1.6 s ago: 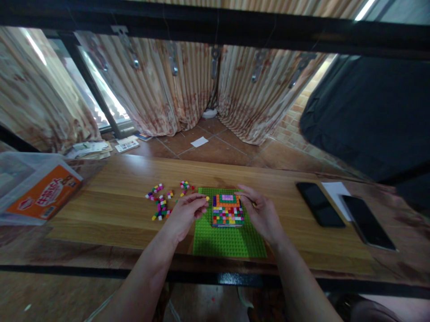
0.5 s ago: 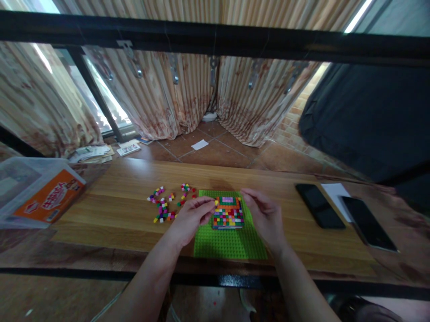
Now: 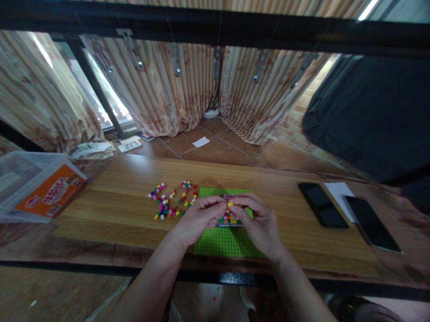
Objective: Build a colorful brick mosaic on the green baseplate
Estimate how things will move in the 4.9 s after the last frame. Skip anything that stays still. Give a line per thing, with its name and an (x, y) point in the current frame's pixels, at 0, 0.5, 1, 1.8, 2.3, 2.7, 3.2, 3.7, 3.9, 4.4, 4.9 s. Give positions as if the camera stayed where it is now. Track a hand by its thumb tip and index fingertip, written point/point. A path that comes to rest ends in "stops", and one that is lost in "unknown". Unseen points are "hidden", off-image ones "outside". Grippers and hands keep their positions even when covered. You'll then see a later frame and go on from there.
small yellow brick: (230, 205) (244, 201) (243, 200) (242, 199) (242, 199) hidden hidden hidden hidden hidden hidden
small yellow brick: hidden hidden hidden hidden (201, 202) (213, 205) (248, 197) (243, 203) stops
left hand: (231, 205)/(229, 211) (217, 198)/(216, 197) (220, 202)/(219, 198) (217, 202)/(220, 199) (205, 185)/(211, 189) (195, 182)/(221, 184) (189, 180)/(201, 184) (216, 202)/(218, 198) stops
right hand: (233, 206)/(228, 205) (245, 203)/(243, 203) (243, 201)/(242, 200) (240, 197)/(241, 197) (259, 188)/(255, 192) (216, 208)/(211, 202) (250, 192)/(251, 195) (243, 203)/(243, 203) stops

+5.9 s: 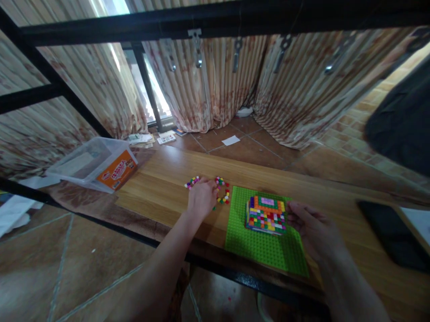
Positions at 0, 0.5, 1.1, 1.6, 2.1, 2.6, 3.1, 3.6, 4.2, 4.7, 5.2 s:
small yellow brick: hidden hidden (266, 211) (291, 208) (284, 214) (283, 213) (282, 211) (282, 211) (282, 211) hidden hidden
left hand: (215, 188)/(216, 191) (221, 188)/(222, 192) (271, 211)/(263, 211) (258, 195)/(255, 205) (252, 196)/(251, 204) (253, 204)/(253, 204) (235, 197)/(239, 197) (214, 201)/(219, 200) (216, 196)/(223, 199) (249, 197)/(254, 199) (250, 197)/(255, 199)
right hand: (291, 205)/(289, 206) (299, 199)/(298, 203) (269, 215)/(261, 207) (292, 211)/(288, 210) (284, 213)/(284, 213) (283, 213)/(286, 212) (291, 211)/(292, 208) (288, 208)/(288, 206) (289, 207)/(289, 206) (289, 207)/(287, 207) (287, 208)/(284, 208)

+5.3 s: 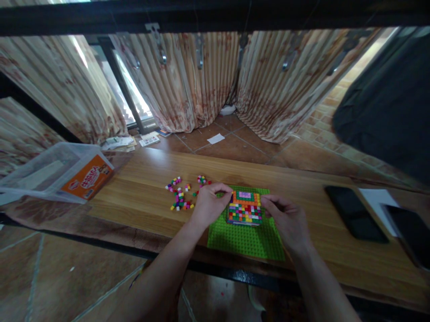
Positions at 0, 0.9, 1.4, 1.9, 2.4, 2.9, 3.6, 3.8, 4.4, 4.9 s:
small yellow brick: hidden hidden (209, 195) (218, 195) (228, 194) stops
left hand: (230, 194)/(234, 195) (216, 193)/(223, 183) (205, 198)/(208, 200) (208, 193)/(216, 192) (227, 197)/(231, 197) (229, 197)/(232, 199) (233, 191)/(233, 190) (235, 192)/(237, 191) (233, 190)/(237, 191) (208, 193)/(211, 196)

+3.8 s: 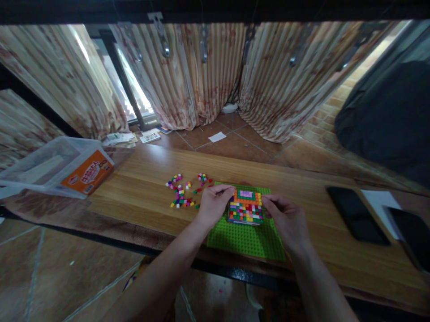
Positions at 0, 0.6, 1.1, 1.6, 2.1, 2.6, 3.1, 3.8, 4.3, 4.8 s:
left hand: (236, 190)/(238, 190) (234, 189)/(239, 190) (209, 191)/(211, 194) (208, 188)/(209, 188) (219, 190)/(224, 193) (232, 195)/(231, 198) (239, 196)/(233, 191) (242, 197)/(238, 193) (187, 185)/(192, 181) (188, 186)/(194, 186)

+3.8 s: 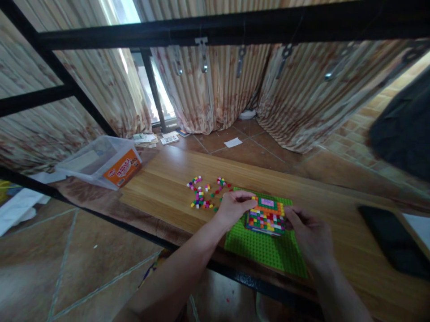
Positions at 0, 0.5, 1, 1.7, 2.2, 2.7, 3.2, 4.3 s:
small yellow brick: hidden hidden hidden hidden hidden (251, 199) (272, 207) (283, 204)
left hand: (263, 205)/(259, 200) (206, 187)/(211, 183) (208, 188)/(212, 189) (213, 180)/(215, 186) (213, 180)/(216, 188) (254, 192)/(258, 190) (263, 200)/(264, 197) (241, 204)/(242, 208)
right hand: (284, 208)/(281, 213) (283, 209)/(280, 212) (283, 209)/(281, 212) (284, 208)/(280, 212) (285, 208)/(279, 214) (278, 206)/(274, 201) (270, 210)/(267, 208) (282, 206)/(281, 200)

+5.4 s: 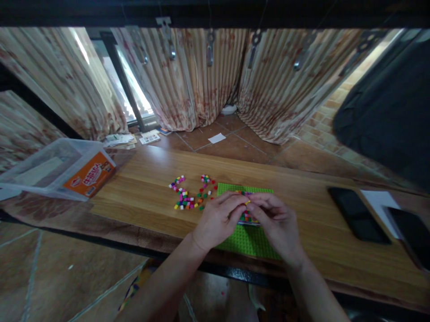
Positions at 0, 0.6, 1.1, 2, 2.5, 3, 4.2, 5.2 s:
small yellow brick: (247, 202) (240, 206) (237, 201) stops
left hand: (244, 207)/(252, 204) (238, 203)/(237, 207) (246, 204)/(235, 197) (240, 195)/(235, 201) (241, 194)/(236, 201) (235, 187)/(232, 196) (217, 174)/(224, 178) (181, 198)/(186, 197)
right hand: (248, 204)/(248, 200) (269, 192)/(266, 194) (262, 192)/(258, 192) (261, 193)/(258, 192) (261, 193)/(256, 192) (279, 188)/(265, 191) (281, 187)/(270, 189) (276, 186)/(268, 189)

